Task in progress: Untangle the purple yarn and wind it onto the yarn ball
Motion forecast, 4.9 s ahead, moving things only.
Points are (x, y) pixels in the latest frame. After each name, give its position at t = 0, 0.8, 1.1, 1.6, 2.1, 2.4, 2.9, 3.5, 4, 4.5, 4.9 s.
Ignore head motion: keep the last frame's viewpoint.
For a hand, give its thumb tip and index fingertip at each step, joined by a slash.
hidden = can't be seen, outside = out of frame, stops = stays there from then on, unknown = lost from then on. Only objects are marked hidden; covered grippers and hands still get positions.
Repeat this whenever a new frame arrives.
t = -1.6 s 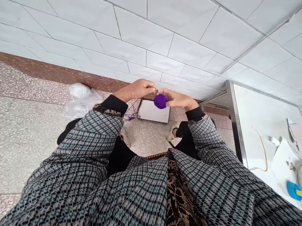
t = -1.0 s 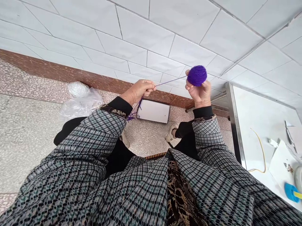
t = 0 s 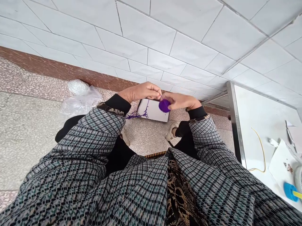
purple yarn ball: (165, 105) (204, 80) (166, 89) (171, 83) (174, 75) (169, 99) (167, 109) (247, 72) (258, 83) (243, 72) (230, 72)
tangled purple yarn strand: (141, 114) (127, 112) (135, 113) (134, 114) (132, 114) (134, 118) (138, 117) (131, 114) (116, 118) (93, 125) (93, 126)
left hand: (161, 98)/(158, 101) (129, 93)/(129, 92) (158, 91)/(163, 84) (158, 102)/(155, 105) (156, 103)/(152, 106) (154, 94)/(150, 98) (158, 97)/(151, 102) (132, 100)/(127, 102) unknown
right hand: (166, 108)/(162, 98) (207, 80)/(193, 75) (169, 88)/(161, 84) (167, 87)/(169, 81) (170, 77)/(171, 76) (170, 104)/(161, 93) (169, 112)/(163, 104) (239, 79)/(230, 75) (251, 86)/(247, 87) (249, 71)/(241, 61) (233, 76)/(219, 62)

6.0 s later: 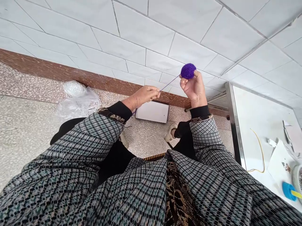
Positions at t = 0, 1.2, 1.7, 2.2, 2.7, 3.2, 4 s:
purple yarn ball: (188, 71) (161, 96) (173, 78) (198, 89) (191, 74) (166, 105) (166, 86)
tangled purple yarn strand: (129, 121) (132, 117) (133, 118) (123, 118) (126, 119) (121, 123) (135, 114)
left hand: (158, 96)/(156, 98) (157, 102)/(151, 104) (160, 102)/(154, 105) (153, 92)/(147, 96) (149, 114)/(145, 116) (142, 83)/(136, 87) (159, 106)/(152, 109)
right hand: (189, 67)/(186, 72) (159, 99)/(160, 91) (170, 82)/(172, 78) (201, 92)/(183, 81) (189, 73)/(189, 74) (171, 110)/(164, 98) (163, 90)/(167, 83)

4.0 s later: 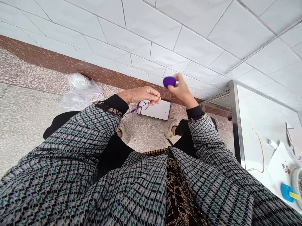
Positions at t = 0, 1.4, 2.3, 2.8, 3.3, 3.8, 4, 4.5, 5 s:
purple yarn ball: (169, 82) (226, 69) (182, 73) (185, 70) (179, 77) (179, 71) (167, 108) (209, 69) (172, 81)
tangled purple yarn strand: (137, 109) hidden (145, 108) (143, 110) (143, 108) (132, 110) (142, 114) (137, 108) (140, 114)
right hand: (166, 86)/(170, 79) (237, 69)/(225, 67) (189, 61)/(181, 72) (191, 69)/(181, 72) (172, 80)/(175, 77) (178, 75)/(179, 73) (170, 110)/(164, 101) (215, 80)/(204, 67) (172, 82)/(177, 76)

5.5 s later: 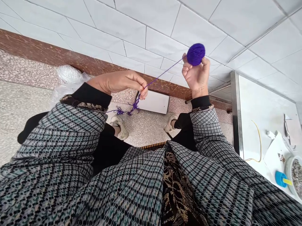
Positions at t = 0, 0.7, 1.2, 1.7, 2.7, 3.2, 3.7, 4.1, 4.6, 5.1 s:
purple yarn ball: (196, 54) (169, 71) (167, 79) (175, 76) (178, 87) (195, 75) (189, 81) (186, 81) (185, 84) (179, 82)
tangled purple yarn strand: (128, 109) (139, 110) (138, 111) (127, 111) (128, 107) (127, 107) (128, 108) (143, 105) (143, 99) (144, 99)
left hand: (145, 92)/(141, 96) (162, 84)/(166, 80) (157, 72)/(155, 77) (154, 77)/(151, 82) (111, 29)/(108, 41) (86, 20)/(86, 37) unknown
right hand: (198, 46)/(189, 55) (173, 68)/(165, 68) (165, 65)/(158, 72) (173, 60)/(172, 71) (168, 72)/(170, 80) (199, 64)/(197, 69) (190, 60)/(188, 70) (187, 54)/(182, 73) (178, 74)/(176, 78) (174, 68)/(170, 69)

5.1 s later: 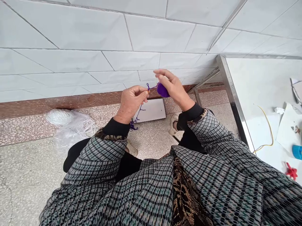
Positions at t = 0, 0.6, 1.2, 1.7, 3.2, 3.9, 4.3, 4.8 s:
purple yarn ball: (163, 90) (159, 99) (155, 99) (154, 99) (156, 101) (155, 101) (155, 102) (154, 103)
left hand: (148, 92)/(148, 94) (143, 97)/(143, 99) (144, 97)/(145, 99) (142, 98)/(142, 101) (141, 97)/(141, 97) (140, 98)/(140, 99) stops
right hand: (151, 78)/(149, 79) (146, 95)/(146, 97) (146, 95)/(147, 97) (145, 95)/(146, 97) (137, 95)/(144, 98) (139, 92)/(144, 93) (145, 98)/(146, 100) (144, 98)/(146, 101)

